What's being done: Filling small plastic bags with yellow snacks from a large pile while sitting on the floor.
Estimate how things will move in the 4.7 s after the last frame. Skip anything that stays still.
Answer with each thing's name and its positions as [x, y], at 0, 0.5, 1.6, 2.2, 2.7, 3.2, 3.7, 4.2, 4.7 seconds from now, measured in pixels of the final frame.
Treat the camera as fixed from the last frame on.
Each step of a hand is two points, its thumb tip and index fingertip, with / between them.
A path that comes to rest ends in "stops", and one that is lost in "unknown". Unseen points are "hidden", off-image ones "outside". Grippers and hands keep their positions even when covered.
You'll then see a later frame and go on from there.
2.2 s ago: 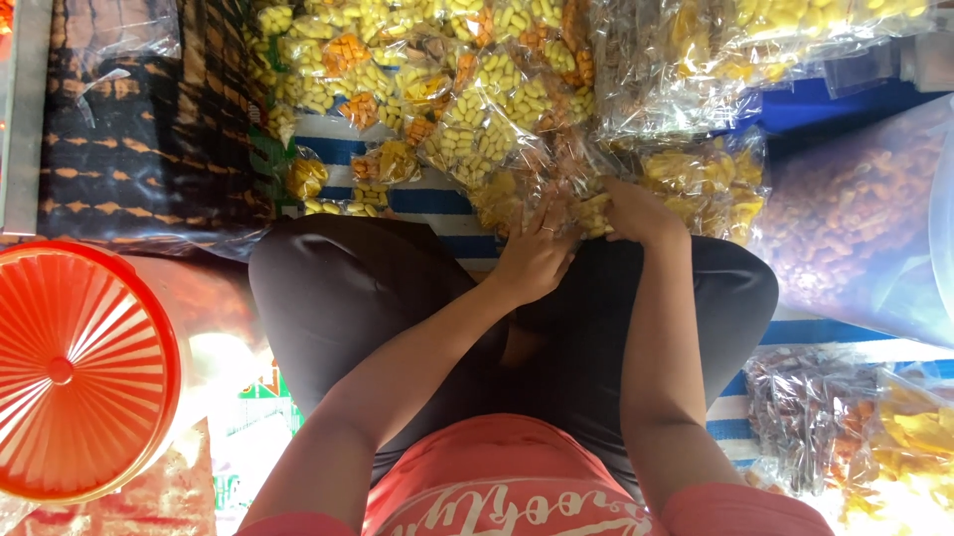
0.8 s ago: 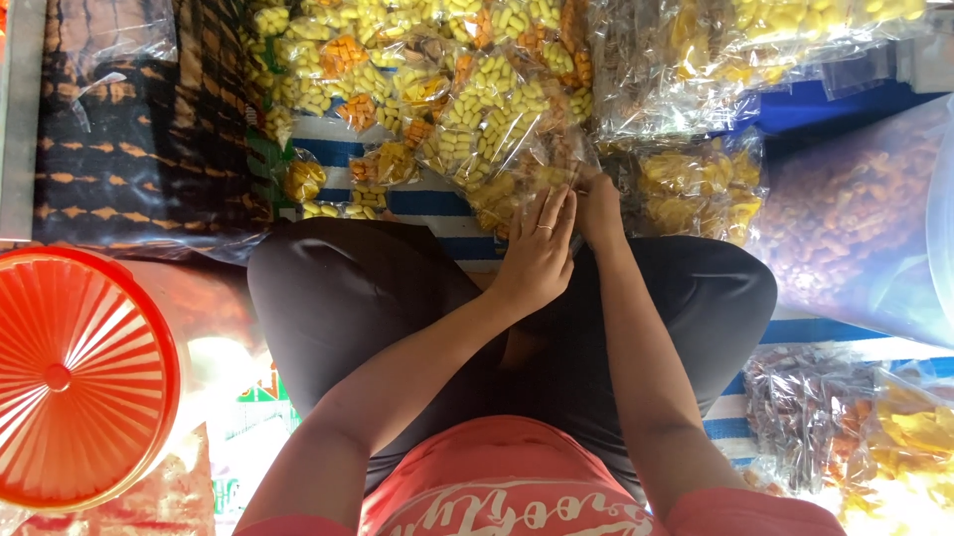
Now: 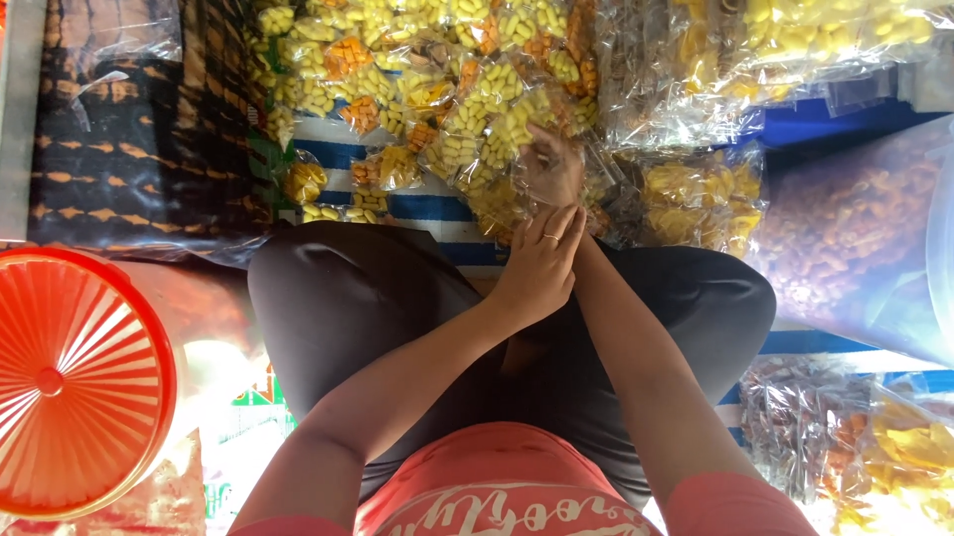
small packet of yellow snacks: [370, 204] [370, 204] [370, 204] [370, 204] [370, 204] [370, 204] [379, 178] [388, 155] [533, 190]
left hand: [565, 262]/[584, 210] [570, 261]/[587, 215] [570, 261]/[584, 216] [571, 259]/[586, 216] [572, 260]/[587, 218] [562, 235]/[574, 189] [395, 169]/[386, 175] [387, 176]/[377, 181] [538, 209]/[506, 145]
right hand: [521, 145]/[527, 120] [519, 120]/[535, 81] [525, 111]/[529, 85] [543, 119]/[524, 100] [533, 131]/[503, 91] [537, 129]/[521, 108] [591, 219]/[591, 207] [614, 209]/[612, 194] [581, 185]/[580, 162]

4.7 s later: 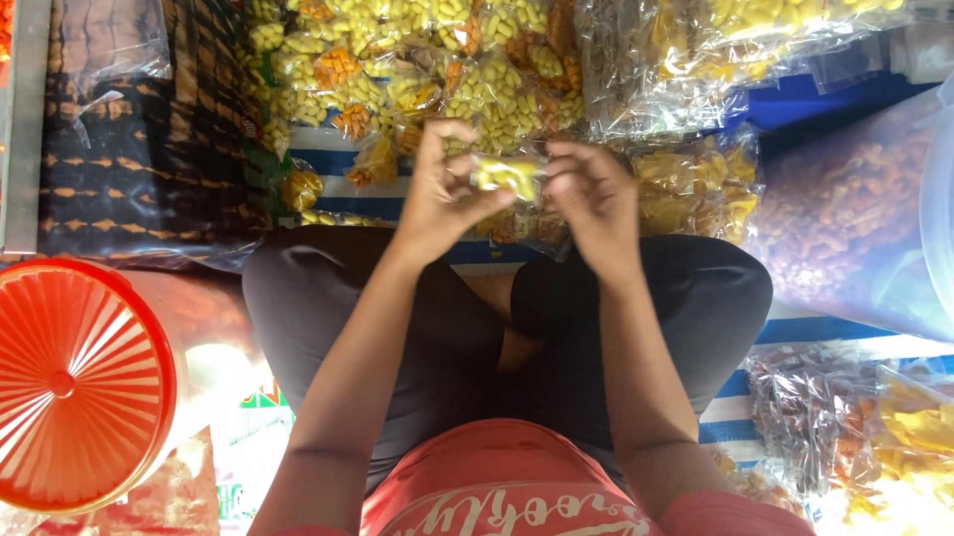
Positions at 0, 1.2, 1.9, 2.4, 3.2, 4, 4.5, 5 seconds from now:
left hand: [513, 196]/[478, 135] [574, 237]/[571, 187] [578, 230]/[579, 188] [512, 191]/[497, 166] [515, 133]/[502, 86] [315, 75]/[252, 39] [348, 124]/[307, 55] [360, 120]/[336, 93]
right hand: [554, 170]/[555, 148] [561, 187]/[562, 185] [504, 169]/[515, 146] [516, 164]/[530, 139] [537, 150]/[523, 114] [595, 183]/[585, 179] [598, 171]/[594, 161] [600, 171]/[599, 156]

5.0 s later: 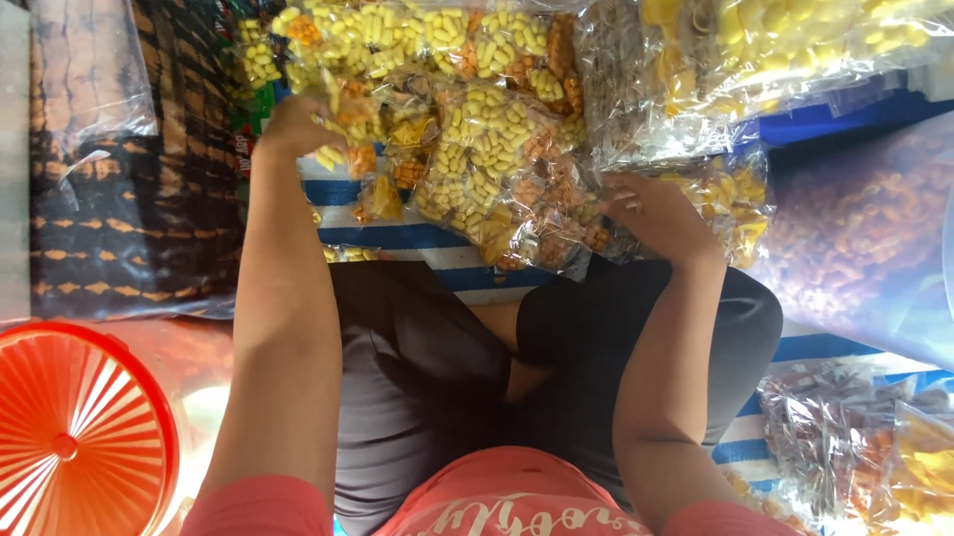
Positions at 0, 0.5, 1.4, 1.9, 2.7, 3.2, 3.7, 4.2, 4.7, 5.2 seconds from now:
large clear bag of snack packets: [505, 179] [503, 203] stops
small packet of yellow snacks: [328, 141] [411, 163] [536, 203] [509, 214] [510, 230] [509, 238] [507, 224] [504, 234] [509, 229] [569, 193]
small packet of yellow snacks: hidden [415, 182] [486, 235] [483, 245] [496, 263] [484, 262] [481, 258] [479, 255] [477, 254] [476, 243]
small packet of yellow snacks: hidden [391, 161] [471, 223] [463, 233] [466, 249] [464, 245] [461, 242] [454, 240] [452, 239] [453, 228]
left hand: [356, 146]/[330, 119] [424, 161]/[409, 133] [490, 209]/[497, 202] [502, 219]/[493, 200] [520, 244]/[507, 254] [485, 218]/[507, 229] [503, 230]/[503, 222] [494, 222]/[494, 231] [493, 221]/[488, 228] [491, 216]/[483, 185]
right hand: [605, 205]/[604, 186] [559, 192]/[553, 156] [548, 193]/[558, 167] [497, 234]/[508, 202] [513, 218]/[512, 221] [500, 245]/[511, 242] [501, 234]/[509, 206] [499, 236]/[514, 211] [525, 209]/[520, 213] [577, 187]/[571, 180]

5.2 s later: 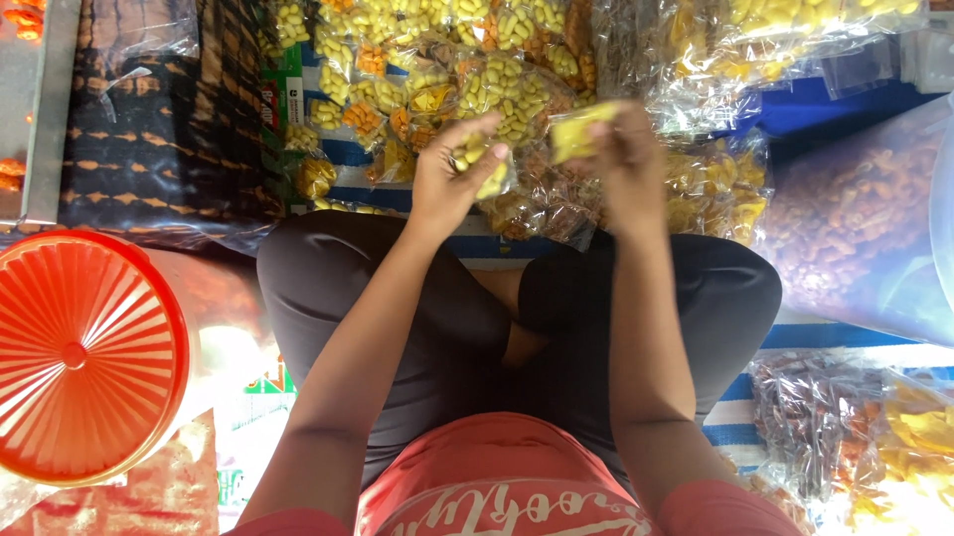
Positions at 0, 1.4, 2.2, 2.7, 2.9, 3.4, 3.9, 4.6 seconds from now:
small packet of yellow snacks: [581, 132] [522, 185] hidden hidden hidden hidden hidden hidden
small packet of yellow snacks: [490, 176] hidden [535, 210] [522, 188] [624, 160] [537, 172] hidden hidden
small packet of yellow snacks: [470, 159] hidden [531, 200] [495, 168] [480, 160] [459, 138] [460, 128] [525, 169]
left hand: [506, 149]/[501, 119] [548, 258]/[564, 199] [556, 225]/[550, 162] [520, 162]/[504, 144] [510, 157]/[496, 135] [461, 140]/[439, 108] [465, 134]/[434, 104] [537, 183]/[522, 131]
right hand: [589, 124]/[583, 121] [542, 176]/[537, 164] [562, 188]/[561, 182] [532, 190]/[537, 169] [626, 164]/[637, 152] [542, 179]/[551, 158] [534, 163]/[531, 163] [574, 154]/[574, 137]

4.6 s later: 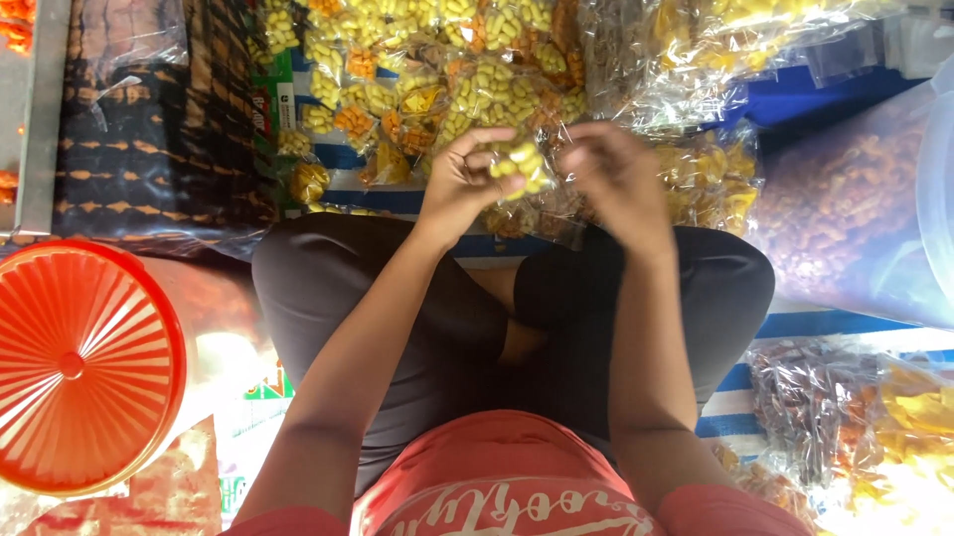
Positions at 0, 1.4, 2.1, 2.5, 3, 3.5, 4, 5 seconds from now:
small packet of yellow snacks: [519, 167] [513, 167] [510, 161] [514, 171] [502, 150] [515, 158] [505, 165] [534, 170]
left hand: [531, 180]/[515, 129] [504, 154]/[504, 144] [511, 154]/[508, 135] [509, 149]/[508, 143] [509, 152]/[506, 133] [502, 150]/[512, 144] [488, 138]/[507, 120] [508, 159]/[526, 159]
right hand: [567, 151]/[567, 133] [524, 154]/[523, 161] [515, 159]/[521, 152] [530, 148]/[527, 154] [518, 171]/[522, 150] [528, 150]/[530, 145] [543, 182]/[527, 152] [590, 129]/[572, 112]

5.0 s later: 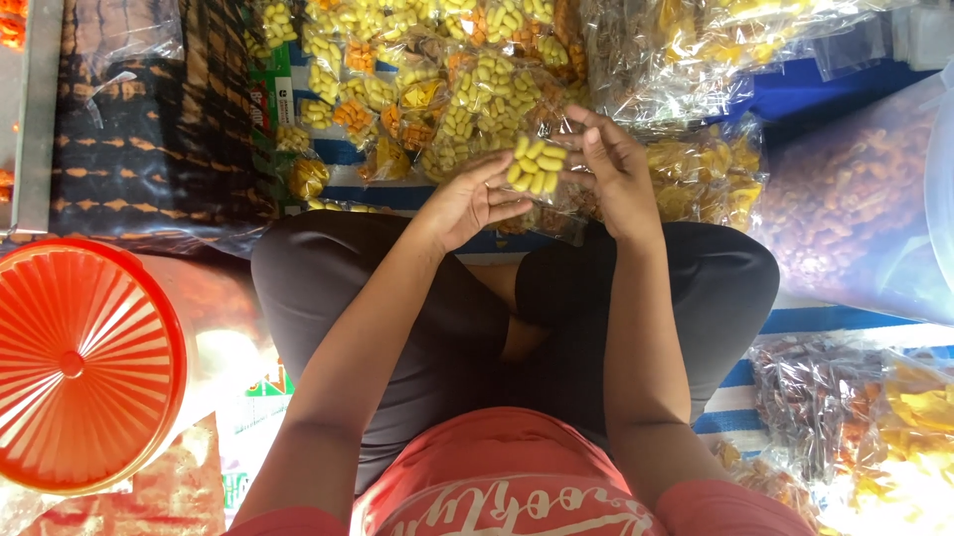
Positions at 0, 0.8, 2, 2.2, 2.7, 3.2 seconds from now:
small packet of yellow snacks: [535, 167] [487, 116] hidden hidden hidden hidden
left hand: [509, 156]/[526, 155] [480, 139]/[472, 115] [475, 154]/[473, 120] [473, 153]/[473, 119] [474, 152]/[473, 119] [495, 173]/[487, 155]
right hand: [591, 126]/[573, 107] [565, 136]/[562, 121] [546, 154]/[546, 137] [541, 137]/[548, 128] [545, 153]/[542, 134] [563, 167]/[559, 156]

